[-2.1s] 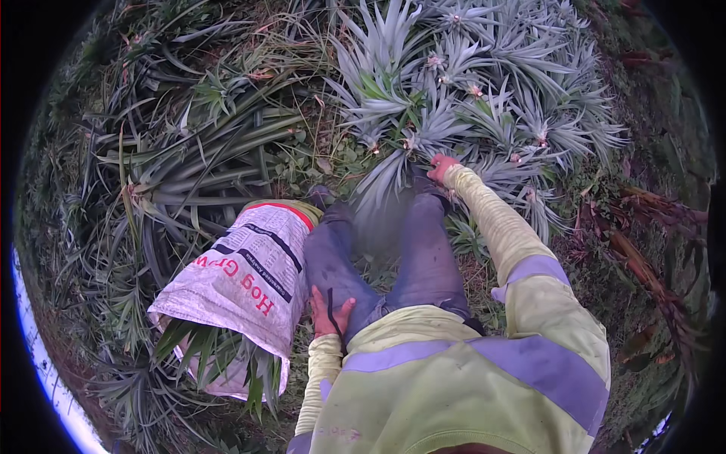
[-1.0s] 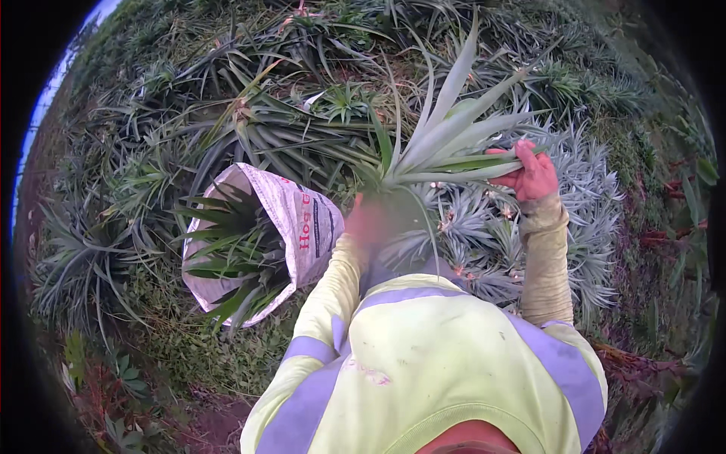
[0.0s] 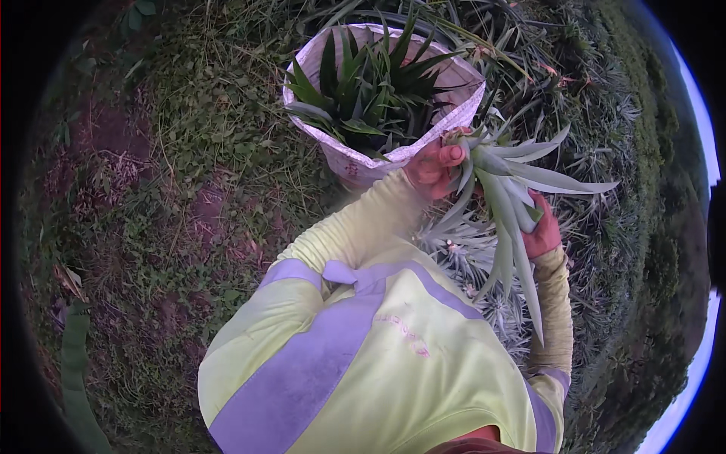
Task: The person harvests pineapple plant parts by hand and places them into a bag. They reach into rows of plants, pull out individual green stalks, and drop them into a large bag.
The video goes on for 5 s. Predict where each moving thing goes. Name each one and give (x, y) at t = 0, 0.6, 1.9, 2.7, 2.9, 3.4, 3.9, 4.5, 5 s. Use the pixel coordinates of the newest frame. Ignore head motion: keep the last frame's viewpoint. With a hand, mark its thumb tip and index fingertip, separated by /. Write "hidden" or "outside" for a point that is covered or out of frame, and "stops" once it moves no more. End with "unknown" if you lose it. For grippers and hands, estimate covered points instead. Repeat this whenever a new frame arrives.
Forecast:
white Hog Grower feed sack: (380, 104) (370, 107) (364, 108) (364, 108) (364, 108) (364, 108) (364, 108) (364, 108) (376, 108)
slender green pineapple sucker: (501, 176) (395, 98) hidden hidden hidden hidden hidden hidden hidden
gray-green pineapple sucker: hidden hidden hidden (430, 279) (430, 279) (455, 282) (532, 237) (521, 150) (501, 114)
left hand: (456, 151)/(473, 134) (360, 172)/(356, 180) (407, 227)/(400, 223) (346, 214)/(358, 197) (342, 218)/(353, 200) (362, 220)/(378, 201) (526, 274)/(545, 226) (523, 138)/(511, 105) (417, 172)/(423, 198)
right hand: (513, 228)/(531, 191) (454, 112)/(423, 72) (496, 224)/(487, 212) (415, 261)/(417, 258) (412, 265)/(412, 265) (445, 292)/(454, 284) (534, 259)/(573, 237) (516, 235)/(558, 203) (578, 149)/(551, 90)

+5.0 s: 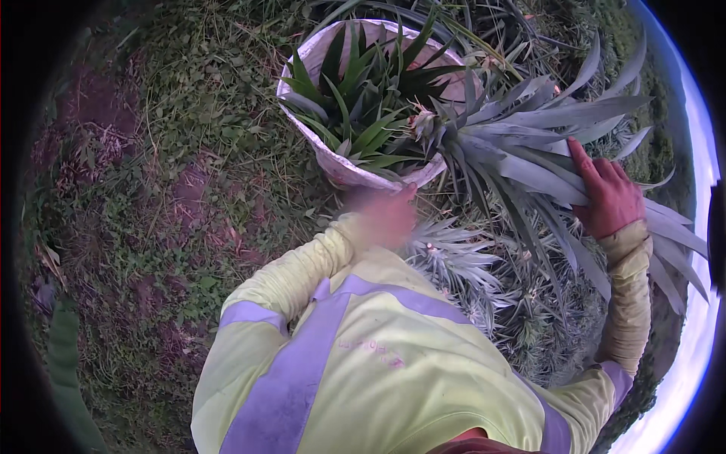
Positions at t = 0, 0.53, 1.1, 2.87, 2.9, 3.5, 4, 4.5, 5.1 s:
white Hog Grower feed sack: (374, 108) (368, 125) (361, 134) (358, 105) (358, 105) (358, 105) (358, 105) (358, 105) (354, 110)
gray-green pineapple sucker: (510, 145) (463, 139) (455, 141) hidden hidden hidden hidden hidden hidden
pineapple sucker with pink rooted base: hidden hidden hidden (382, 286) (382, 286) (397, 293) (484, 283) (523, 219) (489, 146)
left hand: (413, 190)/(414, 214) (412, 191)/(425, 216) (423, 189)/(426, 213) (342, 200)/(328, 202) (341, 200)/(327, 203) (347, 209)/(335, 207) (460, 302)/(482, 294) (501, 275)/(509, 242) (357, 172)/(373, 185)
right hand: (583, 201)/(573, 140) (457, 125)/(463, 116) (411, 190)/(405, 179) (364, 281)/(371, 292) (364, 280)/(370, 290) (404, 297)/(400, 299) (515, 318)/(510, 302) (501, 297)/(532, 277) (571, 211)/(549, 155)

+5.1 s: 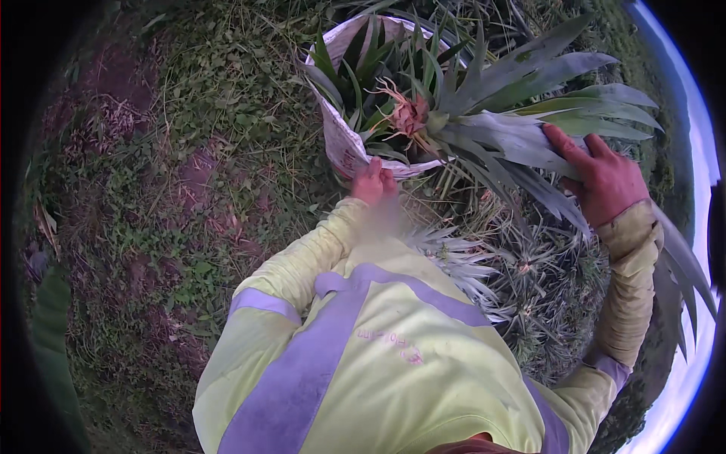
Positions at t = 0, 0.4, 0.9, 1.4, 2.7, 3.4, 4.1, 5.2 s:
white Hog Grower feed sack: (369, 108) (375, 119) (382, 119) (369, 104) (369, 104) (369, 104) (369, 104) (399, 149)
pineapple sucker with pink rooted base: (499, 131) (456, 118) (451, 141) hidden hidden hidden hidden hidden
broad silvery pineapple sucker: hidden hidden hidden hidden (415, 244) (480, 247) (580, 237) (497, 60)
left hand: (371, 158)/(385, 174) (384, 194)/(388, 198) (394, 186)/(388, 203) (372, 204)/(363, 214) (336, 177)/(334, 175) (436, 250)/(453, 238) (579, 236)/(586, 225) (421, 39)/(418, 39)
right hand: (574, 184)/(553, 129) (414, 151)/(411, 146) (390, 171)/(388, 169) (374, 176)/(368, 152) (405, 240)/(403, 240) (501, 275)/(503, 271) (532, 302)/(576, 293) (492, 47)/(492, 46)

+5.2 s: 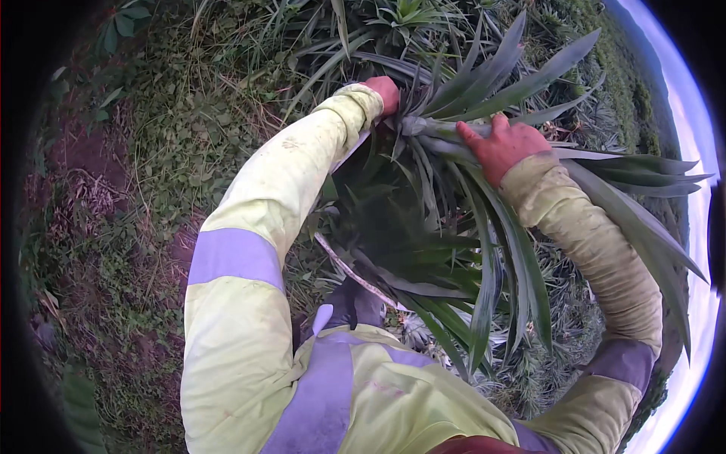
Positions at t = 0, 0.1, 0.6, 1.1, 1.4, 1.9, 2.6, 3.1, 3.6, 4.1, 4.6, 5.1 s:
white Hog Grower feed sack: (380, 221) (370, 229) (345, 239) (358, 191) (358, 191) (358, 191) (358, 191) (358, 191) (358, 191) (358, 191) (367, 230) (350, 228)
broad silvery pineapple sucker: (482, 138) (441, 128) (399, 127) hidden hidden hidden hidden hidden hidden hidden hidden hidden
silvery pineapple sucker with orange roots: (353, 378) (353, 378) (353, 378) (353, 378) (353, 378) (353, 378) (366, 385) (448, 401) (524, 358) (551, 270) (425, 169) (387, 133)
left hand: (389, 104)/(385, 102) (377, 100)/(373, 97) (365, 101)/(363, 99) (319, 87)/(321, 74) (457, 399)/(481, 369) (528, 453)/outside (404, 350)/(406, 341) (424, 386)/(455, 372) (532, 370)/(545, 351) (374, 201)/(362, 164) (337, 159)/(332, 156) (306, 154)/(306, 149)
right hand: (480, 141)/(478, 131) (429, 128)/(434, 123) (333, 161)/(331, 149) (456, 164)/(448, 141) (506, 335)/(507, 335) (335, 379)/(335, 376) (360, 380)/(358, 379) (447, 434)/(448, 430) (473, 401)/(518, 390) (576, 345)/(608, 327) (452, 182)/(420, 157) (307, 167)/(307, 161)

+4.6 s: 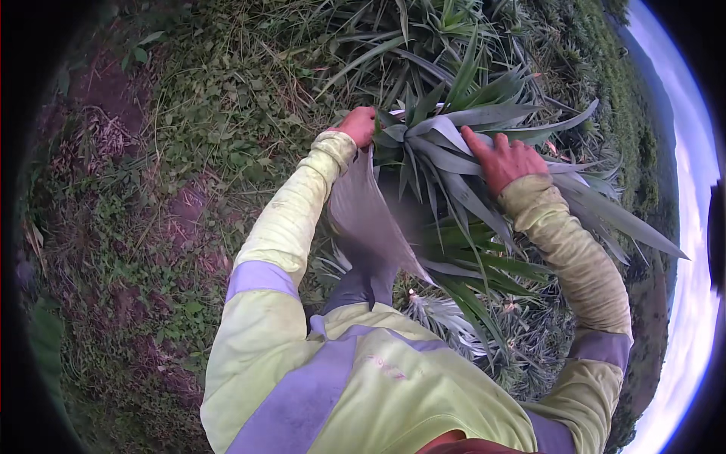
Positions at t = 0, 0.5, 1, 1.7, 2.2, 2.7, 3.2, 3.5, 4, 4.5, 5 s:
white Hog Grower feed sack: (386, 210) (373, 203) (351, 193) (383, 175) (383, 175) (383, 175) (383, 175) (383, 175) (383, 175) (385, 172) (379, 182)
silvery pineapple sucker with orange roots: (465, 148) (426, 121) (436, 112) hidden hidden hidden hidden hidden hidden hidden hidden
long narrow gray pineapple sucker: (359, 285) (359, 285) (359, 285) (359, 285) (359, 285) (352, 289) (475, 323) (523, 336) (574, 285) (489, 255) (454, 207)
left hand: (383, 128)/(377, 127) (355, 119)/(355, 115) (330, 109)/(330, 107) (341, 237)/(344, 216) (338, 258)/(359, 232) (339, 259)/(358, 234) (409, 318)/(422, 280) (502, 371)/(524, 328) (554, 353)/(562, 307) (367, 212)/(355, 224) (369, 242)/(364, 249)
right hand: (490, 157)/(467, 131) (349, 134)/(349, 130) (388, 171)/(375, 148) (355, 359)/(353, 358) (364, 290)/(352, 298) (356, 288)/(354, 293) (442, 335)/(462, 333) (488, 371)/(516, 351) (534, 360)/(571, 340) (543, 309)/(530, 251) (407, 230)/(396, 220)

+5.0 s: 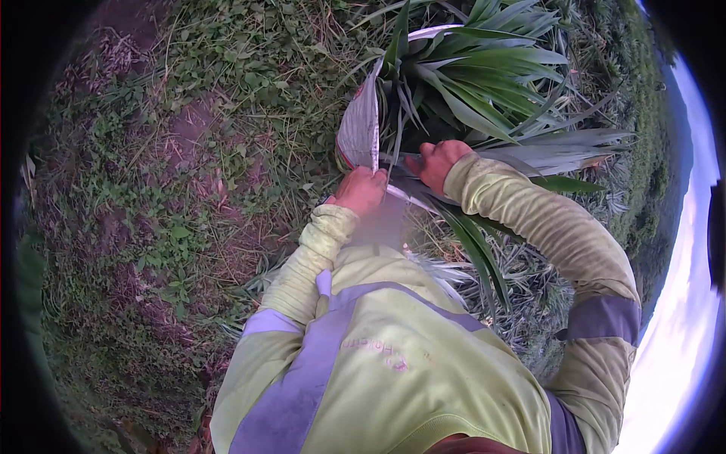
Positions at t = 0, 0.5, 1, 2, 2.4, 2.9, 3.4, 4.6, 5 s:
white Hog Grower feed sack: (397, 125) (388, 121) (402, 87) (402, 87) (402, 87) (402, 87) (402, 87) (408, 134) (413, 154)
long narrow gray pineapple sucker: (482, 161) (472, 137) (425, 94) hidden hidden hidden hidden hidden hidden
large silvery pineapple sucker: (425, 280) (425, 280) (425, 280) (425, 280) (426, 279) (465, 324) (532, 402) (651, 70) (536, 118)
left hand: (382, 180)/(375, 187) (382, 173)/(371, 183) (381, 228)/(372, 215) (390, 240)/(400, 234) (394, 256)/(399, 249) (424, 269)/(425, 258) (515, 321)/(499, 323) (420, 85)/(405, 76) (409, 81)/(405, 84)
right hand: (429, 174)/(418, 161) (394, 155)/(396, 149) (533, 320)/(536, 316) (333, 255)/(337, 270) (336, 259)/(340, 269) (343, 256)/(340, 268) (422, 312)/(450, 327) unknown

